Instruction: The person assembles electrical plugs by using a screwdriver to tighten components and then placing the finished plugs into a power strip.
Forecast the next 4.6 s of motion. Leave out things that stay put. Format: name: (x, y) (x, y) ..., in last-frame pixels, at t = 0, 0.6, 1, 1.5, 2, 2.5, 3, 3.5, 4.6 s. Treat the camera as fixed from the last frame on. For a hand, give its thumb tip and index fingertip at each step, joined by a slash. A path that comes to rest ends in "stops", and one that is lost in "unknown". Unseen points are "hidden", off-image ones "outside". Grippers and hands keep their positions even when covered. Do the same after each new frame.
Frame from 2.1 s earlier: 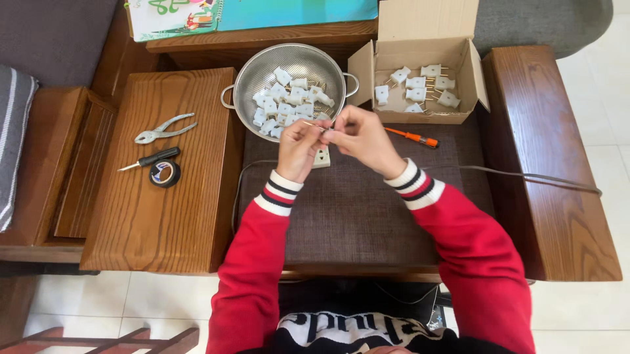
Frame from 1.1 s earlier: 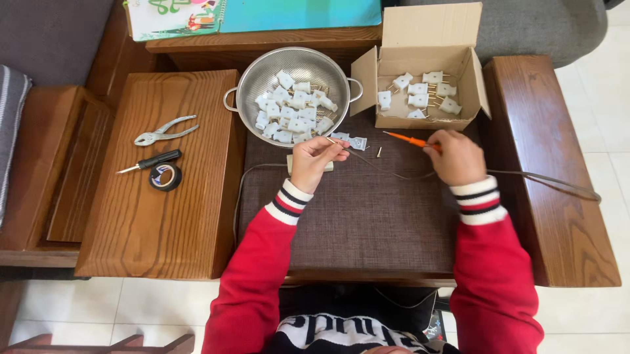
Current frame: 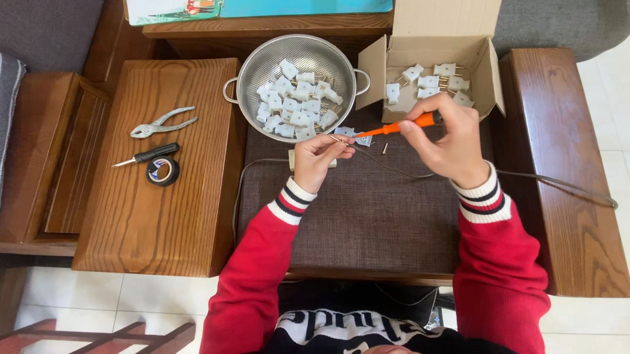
right hand: (402, 118)/(408, 116) (397, 120)/(403, 116) (400, 129)/(404, 123) (390, 126)/(399, 114) (384, 128)/(396, 124) (393, 121)/(398, 107) (391, 121)/(396, 117) (396, 112)/(404, 124) (395, 130)/(396, 123)

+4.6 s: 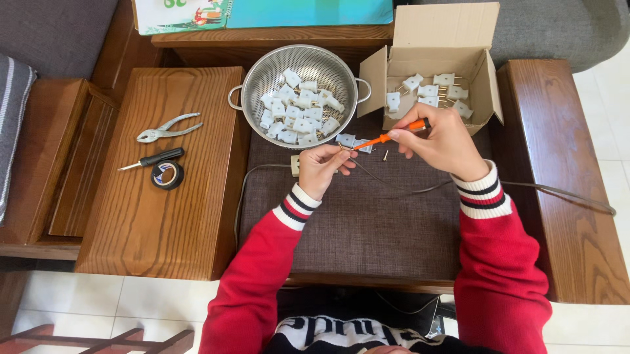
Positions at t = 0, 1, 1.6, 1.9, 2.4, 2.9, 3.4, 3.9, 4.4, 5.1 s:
orange screwdriver: (390, 136) (391, 139) (393, 140) (396, 141) (392, 139) (389, 141) (393, 139) (383, 115) (359, 141) (360, 147)
gray electrical cable: (504, 183) (508, 184) (506, 184) (513, 184) (501, 183) (502, 185) (505, 183) (491, 176) (489, 181) (494, 177)
brass plug pin: (344, 148) (346, 148) (345, 147) (349, 150) (344, 146) (342, 146) (346, 149) (326, 137) (328, 135) (338, 137)
left hand: (348, 152)/(350, 149) (348, 151)/(350, 149) (348, 152)/(349, 149) (352, 154)/(353, 151) (346, 150)/(347, 146) (343, 148)/(345, 145) (349, 153)/(349, 149) (330, 138)/(333, 133) (328, 138)/(335, 134) (350, 150)/(344, 142)
right hand: (395, 136)/(396, 129) (389, 145)/(384, 141) (391, 145)/(387, 143) (390, 148)/(389, 140) (388, 144)/(388, 143) (383, 147)/(385, 138) (391, 147)/(390, 138) (390, 122)/(382, 109) (358, 149)/(354, 144) (357, 155)/(354, 152)

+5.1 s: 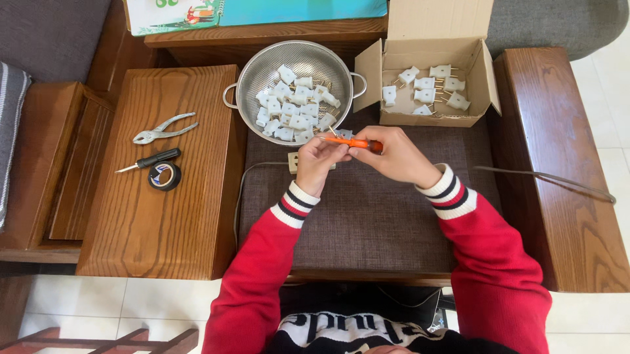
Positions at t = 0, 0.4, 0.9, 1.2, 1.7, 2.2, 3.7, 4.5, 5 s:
orange screwdriver: (355, 143) (389, 112) (396, 133) (423, 143) hidden hidden (398, 113) stops
gray electrical cable: (490, 169) (497, 178) (493, 177) (492, 178) (502, 175) stops
brass plug pin: (334, 133) (334, 155) hidden hidden hidden hidden (337, 154) stops
brass plug pin: (382, 150) (382, 150) (382, 150) (378, 152) (378, 110) (380, 117) (347, 102) stops
left hand: (346, 146)/(341, 137) (341, 142)/(338, 135) (342, 143)/(343, 138) (342, 143)/(343, 139) (374, 111)/(378, 105) (374, 125)/(374, 115) (345, 111)/(345, 98) (345, 109)/(348, 103) (346, 109)/(348, 104)
right hand: (353, 151)/(350, 148) (389, 123)/(388, 120) (400, 141)/(413, 130) (384, 154)/(392, 148) (377, 122)/(372, 122) (375, 121)/(371, 128) (406, 112)/(397, 110) (416, 106)/(404, 112) (404, 113)/(401, 103)

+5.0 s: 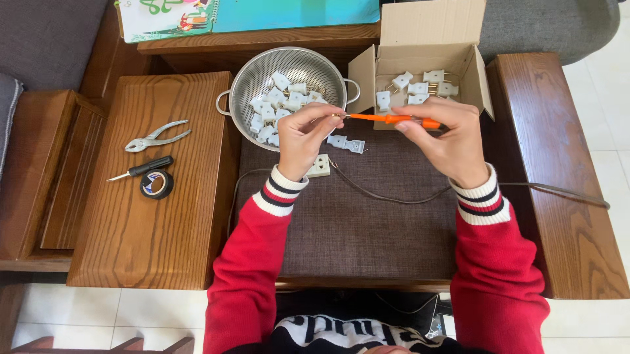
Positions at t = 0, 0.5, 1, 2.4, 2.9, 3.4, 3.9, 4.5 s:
orange screwdriver: (394, 119) (389, 119) (388, 117) (388, 117) (403, 105) (401, 106) (397, 113) (398, 115)
brass plug pin: (338, 115) (335, 111) (335, 109) (337, 106) (325, 100) (328, 102) (330, 104) (337, 106)
left hand: (338, 117)/(341, 112) (333, 113)/(336, 106) (334, 112)/(337, 104) (335, 110)/(333, 92) (327, 107)/(329, 87) (324, 107)/(333, 90) (330, 110)/(331, 88) (338, 114)/(336, 88)
right hand: (396, 121)/(393, 111) (391, 122)/(393, 113) (412, 108)/(407, 102) (404, 114)/(407, 111) (419, 101)/(419, 99) (417, 102)/(416, 100) (413, 108)/(413, 107) (416, 108)/(412, 108)

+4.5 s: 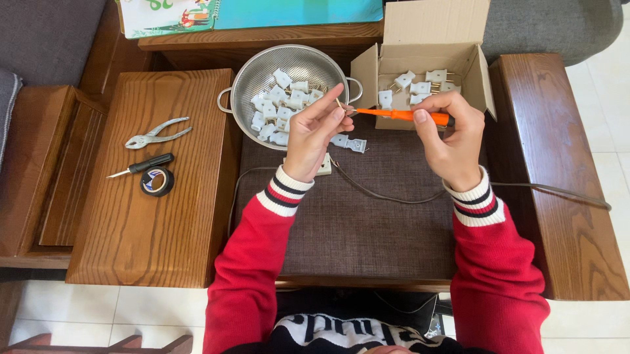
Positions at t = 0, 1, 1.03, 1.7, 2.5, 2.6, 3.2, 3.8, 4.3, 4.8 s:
orange screwdriver: (402, 114) (405, 111) (409, 108) (430, 156) stops
gray electrical cable: (496, 184) (496, 184) (496, 184) (496, 184) (481, 177) (476, 170) (476, 154) (478, 154) stops
brass plug pin: (333, 160) (333, 160) (333, 160) (333, 160) (350, 125) (338, 115) (340, 122) stops
brass plug pin: (341, 104) (343, 106) (340, 105) (323, 93) (314, 89) (309, 86) (320, 93) (337, 102) (345, 109) (347, 112)
left hand: (341, 113)/(339, 87) (345, 113)/(345, 88) (342, 112)/(342, 86) (320, 97)/(323, 78) (316, 97)/(313, 72) (310, 94)/(305, 68) (323, 100)/(321, 78) (336, 105)/(337, 87) (346, 113)/(347, 93) (349, 115)/(348, 96)
right hand: (420, 107)/(416, 106) (419, 106)/(419, 102) (422, 103)/(420, 99) (397, 158)/(401, 150) (360, 126)/(354, 134) (351, 116)/(348, 123) (352, 123)/(350, 118) (357, 121)/(351, 116) (360, 120)/(356, 116) (362, 120)/(358, 117)

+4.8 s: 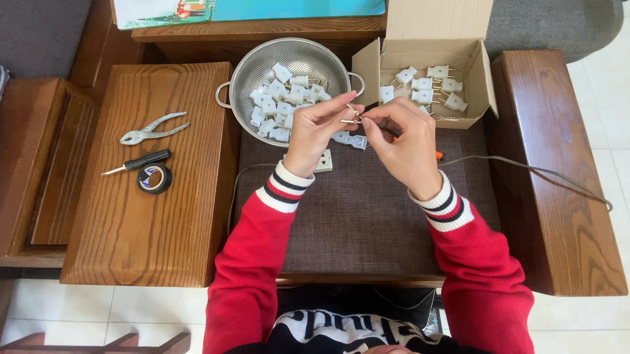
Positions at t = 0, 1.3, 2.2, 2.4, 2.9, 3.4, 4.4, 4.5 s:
left hand: (354, 113)/(354, 92) (356, 120)/(360, 100) (359, 119)/(361, 102) (361, 120)/(361, 103) (361, 119)/(362, 102) (360, 118)/(361, 101) (355, 112)/(355, 87) (354, 111)/(351, 84)

